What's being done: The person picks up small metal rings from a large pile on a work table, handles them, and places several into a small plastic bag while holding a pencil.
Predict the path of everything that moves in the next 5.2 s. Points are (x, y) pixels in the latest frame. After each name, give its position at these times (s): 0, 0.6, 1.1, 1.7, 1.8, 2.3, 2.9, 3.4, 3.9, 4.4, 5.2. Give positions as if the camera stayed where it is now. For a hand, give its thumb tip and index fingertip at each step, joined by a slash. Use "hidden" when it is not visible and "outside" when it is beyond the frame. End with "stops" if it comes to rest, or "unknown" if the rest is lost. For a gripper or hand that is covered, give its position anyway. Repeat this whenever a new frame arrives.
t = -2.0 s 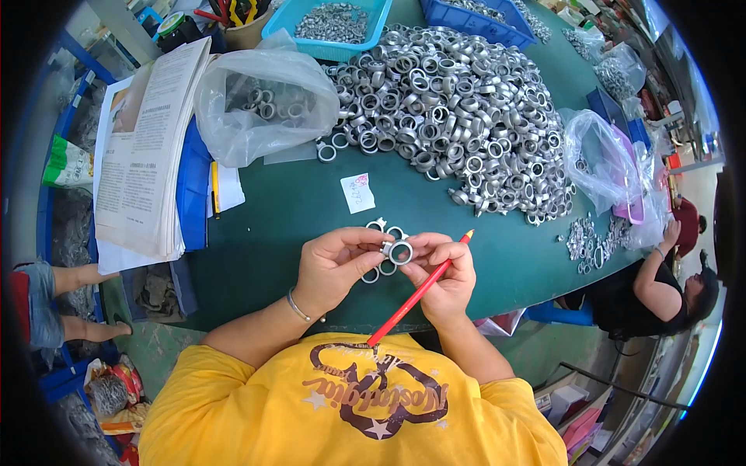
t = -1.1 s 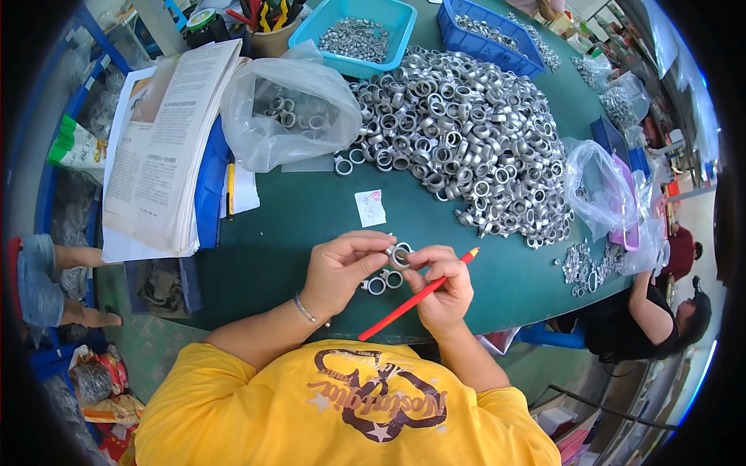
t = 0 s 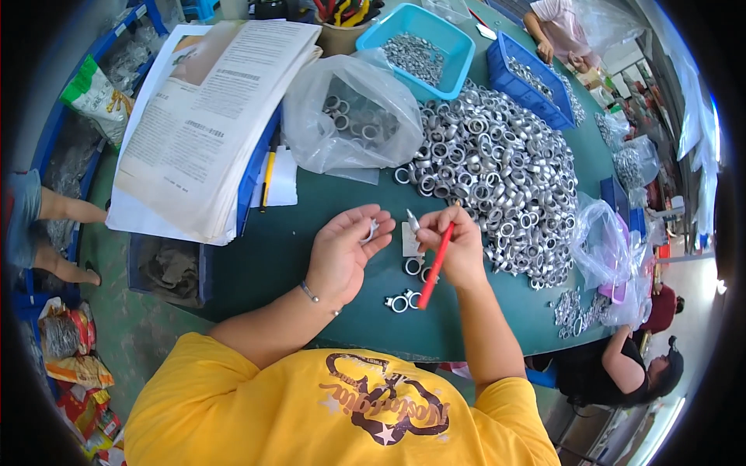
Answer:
red pencil: (438, 261) (432, 295) (442, 297) (437, 298) (439, 297) (440, 293) (439, 292) (438, 301) (454, 247) (442, 309) (433, 315)
silver metal ring: (414, 224) (416, 255) (420, 259) (420, 258) (422, 255) (423, 257) (420, 256) (421, 261) (396, 261) hidden hidden
left hand: (365, 218)/(378, 211) (408, 267)/(406, 264) (407, 273)/(409, 266) (409, 268)/(410, 261) (406, 265)/(409, 259) (402, 259)/(411, 251) (398, 253)/(406, 247) (397, 249)/(407, 246) (394, 242)/(400, 244) (411, 267)/(413, 263) (410, 263)/(415, 274)
right hand: (421, 233)/(440, 228) (424, 266)/(441, 274) (420, 272)/(445, 261) (414, 278)/(444, 268) (417, 274)/(448, 267) (426, 266)/(452, 272) (428, 263)/(451, 264) (424, 274)/(447, 284) (469, 230)/(471, 219) (429, 277)/(450, 278) (426, 287)/(444, 294)

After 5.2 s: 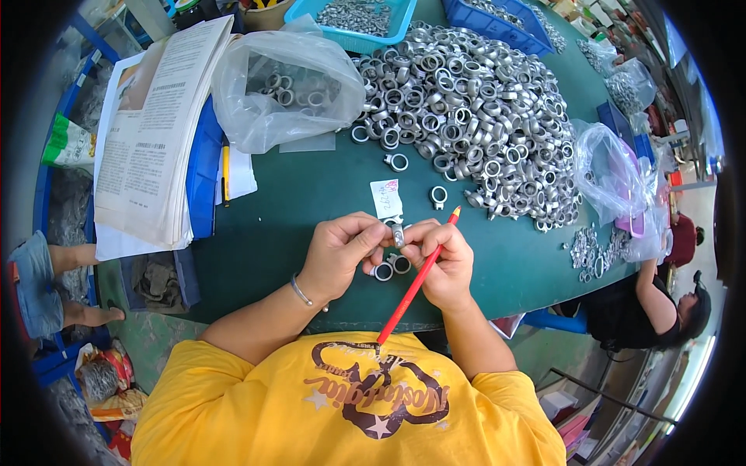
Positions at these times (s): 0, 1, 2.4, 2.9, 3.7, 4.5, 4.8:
silver metal ring: (397, 235) (398, 233) (401, 235) (384, 244) hidden hidden hidden
silver metal ring: (438, 196) (438, 196) (438, 196) (438, 196) (400, 236) stops
right hand: (405, 249)/(426, 253) (409, 250)/(418, 259) (416, 245)/(436, 249) (392, 270)/(420, 274) (405, 248)/(429, 256) (412, 247)/(439, 248) (415, 244)/(442, 245)

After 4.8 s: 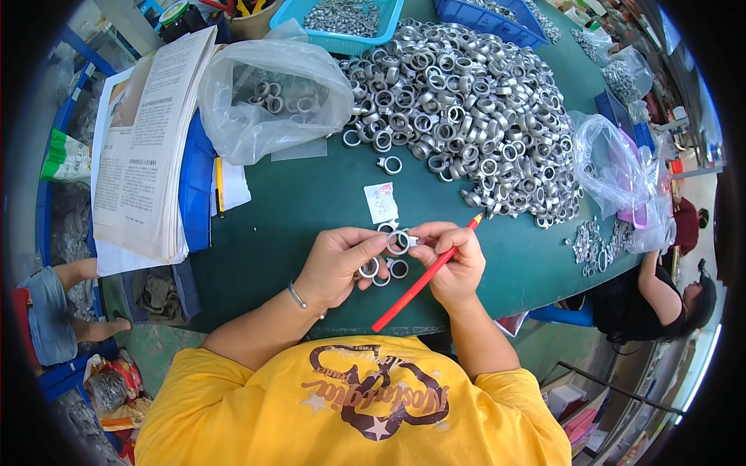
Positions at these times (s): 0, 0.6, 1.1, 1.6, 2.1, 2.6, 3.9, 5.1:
red pencil: (427, 275) (427, 273) (430, 276) (452, 269) (502, 245) (417, 281) (401, 258) (440, 289)
silver metal ring: (399, 242) (401, 243) (405, 248) (426, 230) hidden hidden hidden hidden
silver metal ring: (407, 238) (407, 238) (407, 238) (407, 238) (407, 238) (398, 256) (343, 237) hidden
silver metal ring: (386, 230) (386, 230) (386, 230) (386, 230) (386, 230) (386, 230) (393, 241) (402, 254)
left hand: (382, 237)/(393, 242) (387, 251)/(392, 245) (390, 261)/(395, 251) (384, 260)/(385, 242) (363, 226)/(363, 221) (399, 264)/(398, 251) (369, 226)/(367, 220) (394, 269)/(395, 261)
right hand: (411, 248)/(438, 248) (416, 245)/(437, 247) (418, 247)/(440, 247) (440, 235)/(463, 243) (499, 213)/(515, 216) (405, 254)/(427, 263) (396, 237)/(413, 235) (423, 248)/(437, 247)

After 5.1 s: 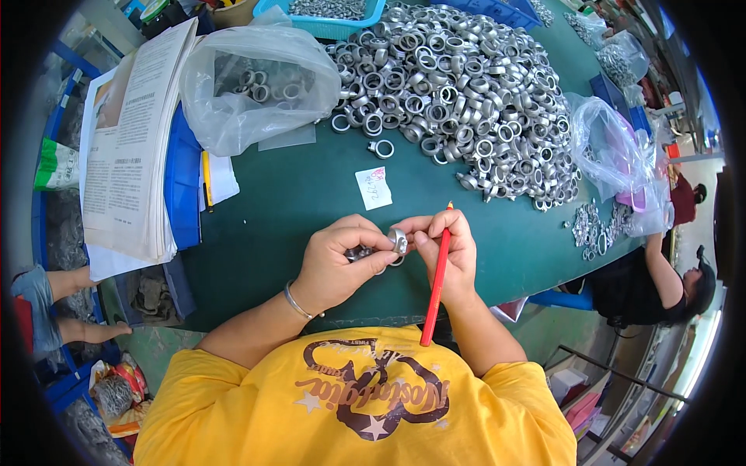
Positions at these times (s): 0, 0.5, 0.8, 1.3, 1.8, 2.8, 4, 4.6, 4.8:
red pencil: (438, 276) (431, 276) (426, 280) (428, 243) (456, 230) (414, 239) (419, 233) (407, 231) (418, 231)
silver metal ring: (397, 241) (396, 240) (398, 242) (381, 227) (402, 216) (383, 207) (339, 217) hidden hidden
silver metal ring: (384, 149) (384, 149) (384, 149) (384, 149) (384, 149) (384, 149) (371, 200) (372, 205) (375, 211)
left hand: (389, 257)/(390, 248) (388, 254)/(388, 247) (390, 261)/(390, 250) (382, 247)/(377, 237) (368, 237)/(356, 222) (365, 214)/(365, 205) (361, 208)/(363, 205) (371, 220)/(368, 216) (375, 226)/(370, 220)
right hand: (419, 234)/(433, 233) (409, 244)/(432, 233) (402, 257)/(434, 241) (392, 213)/(405, 200) (417, 215)/(419, 194) (386, 223)/(418, 204) (383, 207)/(409, 199) (398, 197)/(406, 194) (392, 192)/(403, 188)

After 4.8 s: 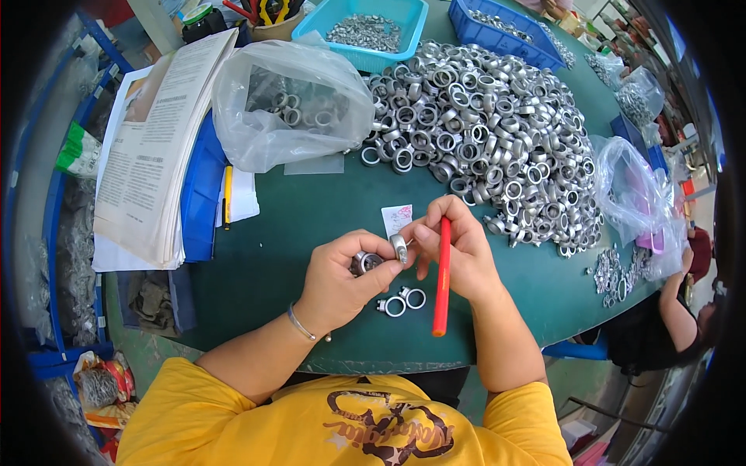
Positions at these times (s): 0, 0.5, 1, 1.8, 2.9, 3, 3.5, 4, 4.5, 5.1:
red pencil: (443, 271) (443, 275) (444, 274) (436, 272) (428, 271) (427, 271) (438, 273) (433, 265) (443, 271) (440, 269)
silver metal ring: (415, 298) (415, 298) (415, 298) (415, 298) (403, 254) (403, 253) (399, 249) (404, 243) stops
left hand: (398, 264)/(394, 257) (386, 249)/(386, 244) (380, 247)/(382, 245) (368, 236)/(388, 233) (397, 265)/(395, 261) (400, 266)/(398, 261) (397, 268)/(395, 262) (396, 259)/(394, 249) (383, 252)/(380, 239) (376, 246)/(373, 243)
right hand: (419, 229)/(430, 225) (413, 259)/(443, 231) (412, 251)/(441, 226) (409, 260)/(441, 238) (411, 247)/(435, 242) (411, 246)/(434, 242) (411, 253)/(432, 232) (411, 256)/(440, 236) (417, 258)/(449, 229) (416, 254)/(443, 228)

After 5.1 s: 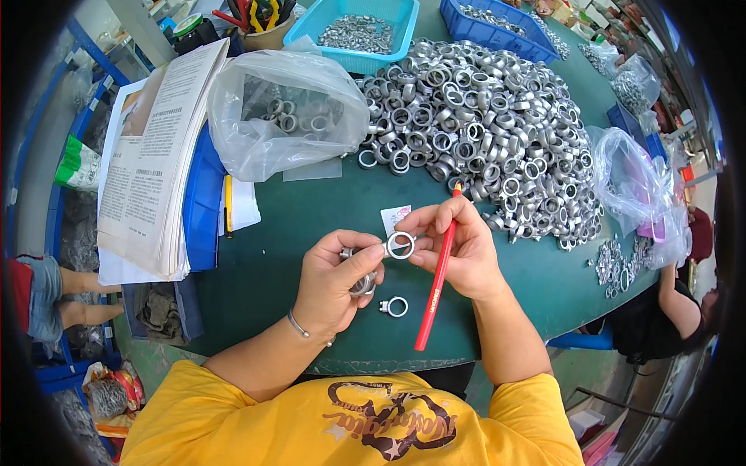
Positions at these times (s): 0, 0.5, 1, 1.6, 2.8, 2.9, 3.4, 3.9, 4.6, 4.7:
red pencil: (439, 269) (427, 276) (412, 303) (432, 275) (447, 272) (451, 271) (441, 278) (435, 277) (469, 265) (448, 273)
silver metal ring: (400, 245) (390, 254) (364, 238) hidden hidden hidden hidden hidden hidden hidden
silver metal ring: (397, 306) (397, 306) (397, 303) (404, 251) (400, 251) (400, 252) (400, 250) (395, 249) (388, 244) (385, 239)
left hand: (376, 249)/(373, 246) (372, 238)/(396, 249) (344, 224)/(379, 223) (386, 252)/(396, 253) (397, 267)/(396, 261) (396, 268)/(396, 262) (394, 266)/(395, 255) (391, 262)/(392, 259) (387, 259)/(385, 254) (384, 254)/(382, 249)
right hand: (416, 255)/(441, 228) (405, 266)/(434, 243) (406, 295)/(410, 280) (412, 248)/(436, 239) (424, 227)/(436, 222) (419, 230)/(430, 227) (409, 253)/(429, 235) (407, 257)/(425, 236) (424, 238)/(421, 218) (398, 266)/(413, 232)

